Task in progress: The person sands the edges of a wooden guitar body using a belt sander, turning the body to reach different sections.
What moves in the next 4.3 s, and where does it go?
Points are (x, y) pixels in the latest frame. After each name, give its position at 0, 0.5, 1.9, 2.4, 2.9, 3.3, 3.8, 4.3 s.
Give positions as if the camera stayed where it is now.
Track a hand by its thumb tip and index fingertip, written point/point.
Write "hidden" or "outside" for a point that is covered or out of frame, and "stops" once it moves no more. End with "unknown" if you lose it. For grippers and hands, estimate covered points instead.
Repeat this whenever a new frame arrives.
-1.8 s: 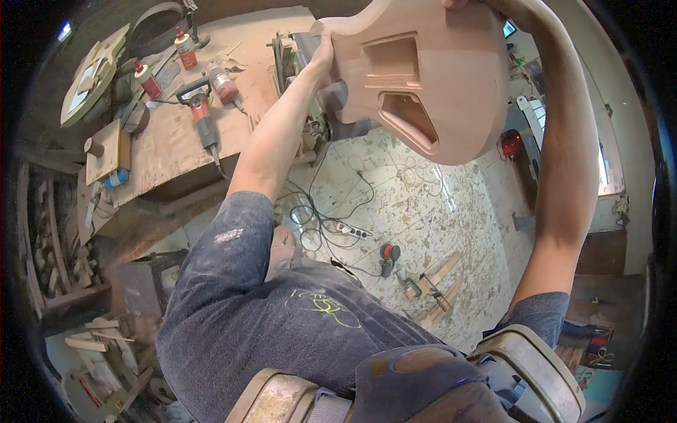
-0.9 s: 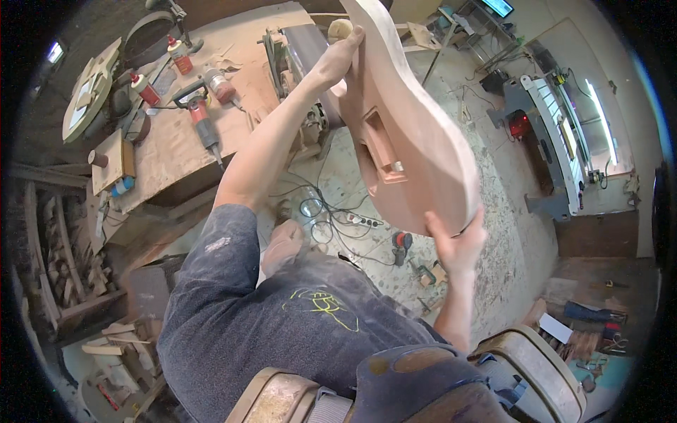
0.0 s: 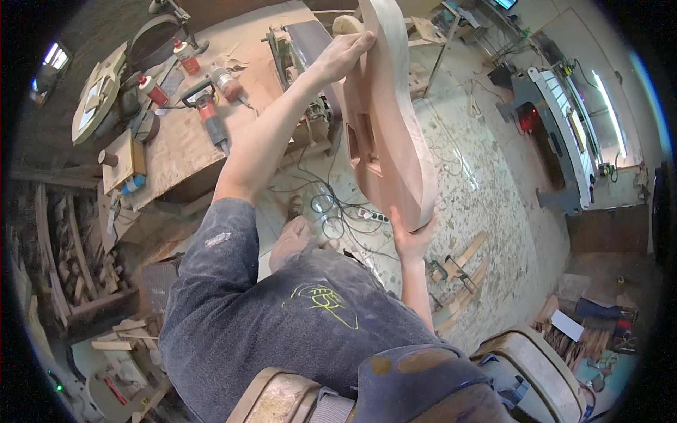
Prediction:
pale wooden guitar body: (387, 127) (402, 145) (405, 136) (413, 105) (418, 69) (400, 46) (426, 94) (386, 119)
left hand: (371, 35)/(367, 48) (379, 49)/(378, 62) (355, 26)/(368, 39) (335, 11)/(353, 20) (318, 10)/(340, 20) (311, 17)/(339, 25) (323, 11)/(344, 23) (349, 19)/(363, 35)
right hand: (391, 210)/(422, 201) (409, 235)/(442, 225) (422, 221)/(461, 201) (463, 159)/(488, 121) (466, 43)/(458, 7) outside (476, 107)/(487, 66) (403, 207)/(436, 196)

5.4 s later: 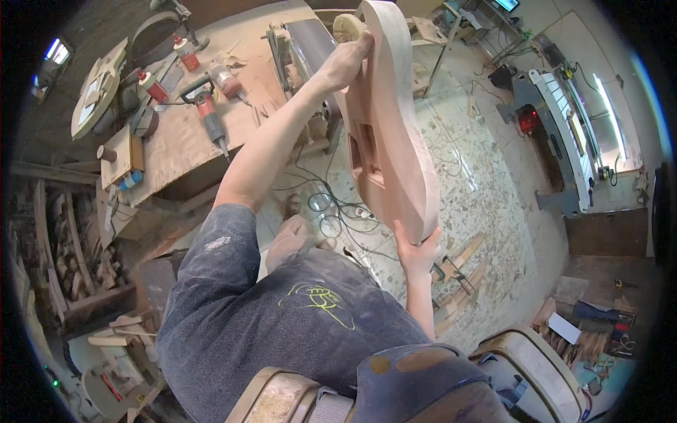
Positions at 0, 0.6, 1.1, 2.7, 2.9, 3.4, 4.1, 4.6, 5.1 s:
pale wooden guitar body: (389, 135) (385, 119) (398, 134) (395, 257) (378, 254) (376, 237) (399, 230) (418, 202) (395, 232)
left hand: (365, 33)/(375, 49) (362, 13)/(367, 31) (356, 27)/(371, 39) (400, 170)/(398, 194) (365, 149)/(376, 177) (365, 168)/(376, 172) (430, 163)/(435, 173) (447, 208)/(455, 150) (408, 155)/(416, 161)
right hand: (397, 226)/(427, 222) (390, 204)/(419, 204) (410, 228)/(439, 221) (419, 308)/(412, 300) (412, 302)/(403, 293) (395, 298)/(386, 292) (402, 269)/(388, 261) (420, 258)/(408, 245) (410, 290)/(401, 285)

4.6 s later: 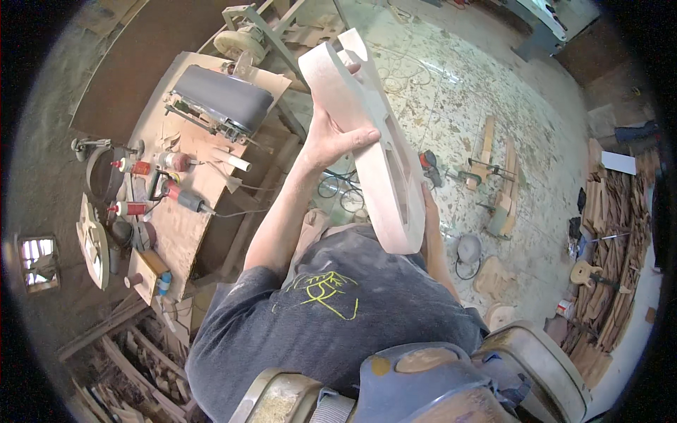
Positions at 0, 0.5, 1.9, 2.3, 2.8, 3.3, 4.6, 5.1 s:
pale wooden guitar body: (372, 140) (377, 179) (313, 144) (305, 137) (305, 136) (310, 149) (310, 134) (311, 137)
left hand: (380, 131)/(352, 71) (328, 108)/(344, 105) (258, 148)/(280, 129) (257, 146)/(270, 129) (255, 144)/(269, 132) (291, 152)/(290, 145) (261, 139)/(273, 131) (259, 141)/(275, 131)
right hand: (424, 185)/(407, 179) (435, 220)/(426, 220) (351, 179)/(370, 147) (337, 167)/(356, 137) (331, 160)/(340, 126) (324, 164)/(338, 143) (332, 155)/(342, 124) (328, 158)/(337, 128)

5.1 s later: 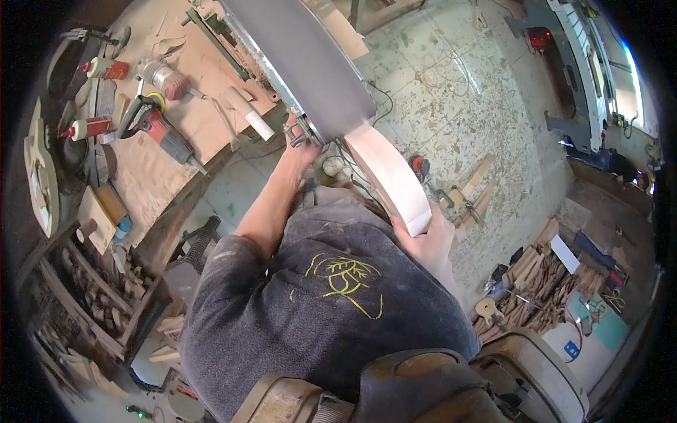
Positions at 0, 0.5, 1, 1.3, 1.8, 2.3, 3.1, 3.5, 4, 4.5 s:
pale wooden guitar body: (372, 159) (381, 160) (394, 185) (387, 176) (379, 161) (365, 149) (394, 184) (377, 166) (360, 153) (415, 200)
left hand: (294, 104)/(317, 100) (296, 100)/(319, 98) (316, 125)/(346, 119) (304, 117)/(334, 111) (302, 108)/(320, 102) (304, 106)/(321, 102) (311, 123)/(344, 118) (290, 111)/(317, 107) (306, 103)/(322, 99) (408, 151)/(413, 149)
right hand: (395, 220)/(418, 193) (401, 226)/(430, 202) (427, 265)/(462, 239) (414, 251)/(446, 222) (401, 225)/(431, 198) (380, 191)/(404, 172) (423, 262)/(456, 235) (402, 236)/(434, 206) (374, 193)/(396, 172) (409, 254)/(420, 235)

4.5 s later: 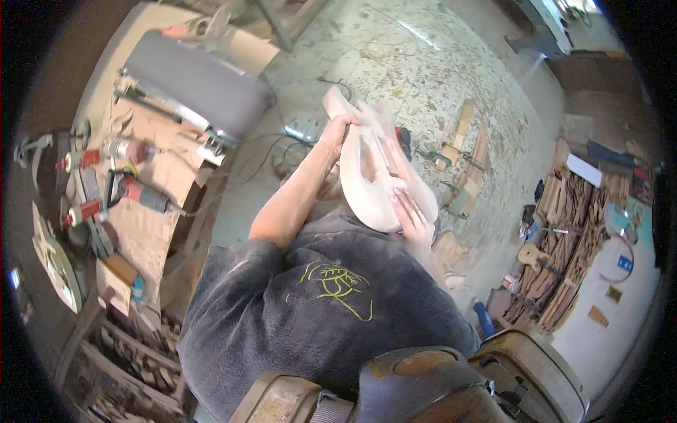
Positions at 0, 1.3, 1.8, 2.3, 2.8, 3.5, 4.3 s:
pale wooden guitar body: (379, 164) (415, 123) (395, 93) (334, 99) (313, 98) (334, 107) (249, 12)
left hand: (355, 121)/(362, 118) (348, 36)/(400, 45) (226, 50)/(239, 42) (214, 90)/(226, 74) (212, 93)/(234, 73) (233, 111)/(252, 94) (222, 89)/(239, 76)
right hand: (393, 222)/(391, 196) (442, 177)/(429, 158) (473, 165)/(469, 136) (434, 193)/(458, 154) (387, 194)/(406, 169) (445, 226)/(480, 183) unknown

